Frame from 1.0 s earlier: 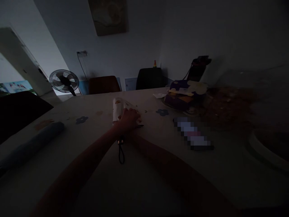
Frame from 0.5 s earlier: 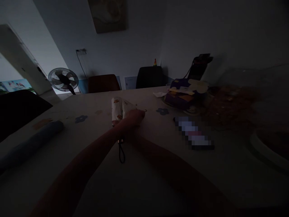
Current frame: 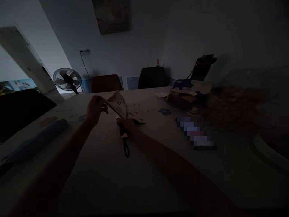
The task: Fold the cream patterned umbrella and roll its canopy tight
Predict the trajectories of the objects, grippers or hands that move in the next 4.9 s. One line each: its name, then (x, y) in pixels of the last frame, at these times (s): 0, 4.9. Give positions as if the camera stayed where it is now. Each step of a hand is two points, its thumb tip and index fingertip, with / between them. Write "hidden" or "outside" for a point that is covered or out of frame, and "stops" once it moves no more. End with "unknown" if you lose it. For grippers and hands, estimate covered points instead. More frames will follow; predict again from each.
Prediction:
left hand: (105, 101)/(103, 100) (105, 115)/(107, 113)

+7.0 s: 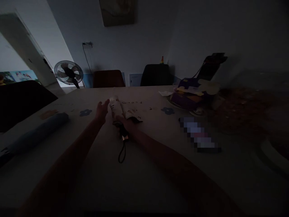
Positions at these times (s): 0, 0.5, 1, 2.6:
left hand: (111, 99)/(110, 100) (141, 115)/(146, 116) (136, 99)/(137, 98) (120, 107)/(118, 109)

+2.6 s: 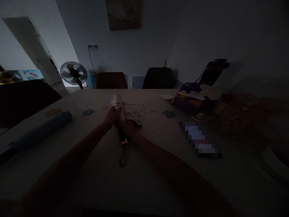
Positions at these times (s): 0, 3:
left hand: (122, 108)/(120, 110) (110, 122)/(112, 122)

